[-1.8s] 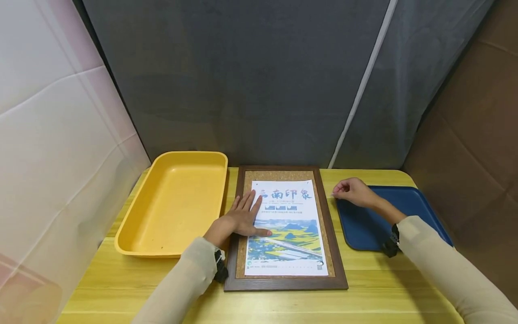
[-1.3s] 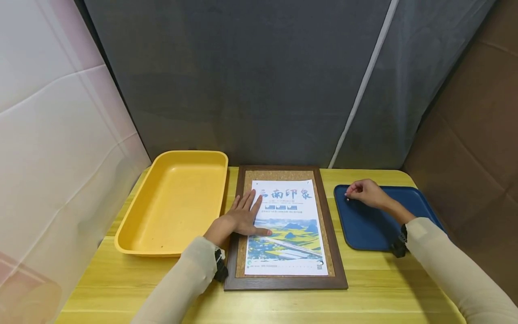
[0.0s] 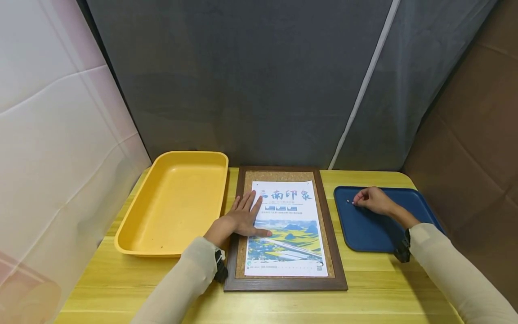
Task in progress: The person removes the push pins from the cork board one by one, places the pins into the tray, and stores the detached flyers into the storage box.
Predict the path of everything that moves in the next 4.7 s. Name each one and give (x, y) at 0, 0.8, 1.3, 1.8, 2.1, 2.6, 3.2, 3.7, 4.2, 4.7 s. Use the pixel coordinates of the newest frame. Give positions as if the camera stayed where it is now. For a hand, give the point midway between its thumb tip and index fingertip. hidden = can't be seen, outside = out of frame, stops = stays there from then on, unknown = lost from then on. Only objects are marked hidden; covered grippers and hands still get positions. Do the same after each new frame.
right hand: (343, 203) (339, 201) (330, 206) (324, 211) (320, 218) (315, 237) (311, 256) (310, 261) stops

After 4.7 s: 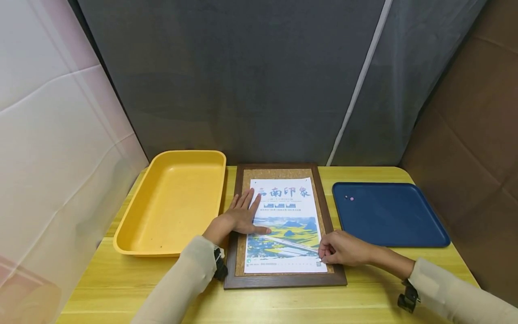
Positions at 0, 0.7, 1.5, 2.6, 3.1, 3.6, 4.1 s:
dark push pin: (321, 258) (321, 259) (322, 256) (332, 236) (340, 225) (346, 214) (353, 208)
right hand: (310, 259) (311, 260) (311, 258) (322, 235) (328, 224) (334, 214) (341, 207)

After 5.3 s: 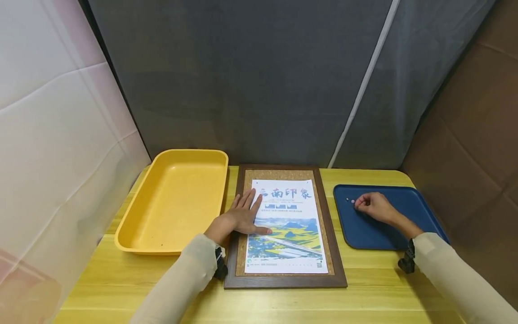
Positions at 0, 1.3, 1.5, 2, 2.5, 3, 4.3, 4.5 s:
right hand: (344, 207) (337, 207) (331, 209) (316, 215) (303, 225) (289, 239) (250, 255) (247, 256)

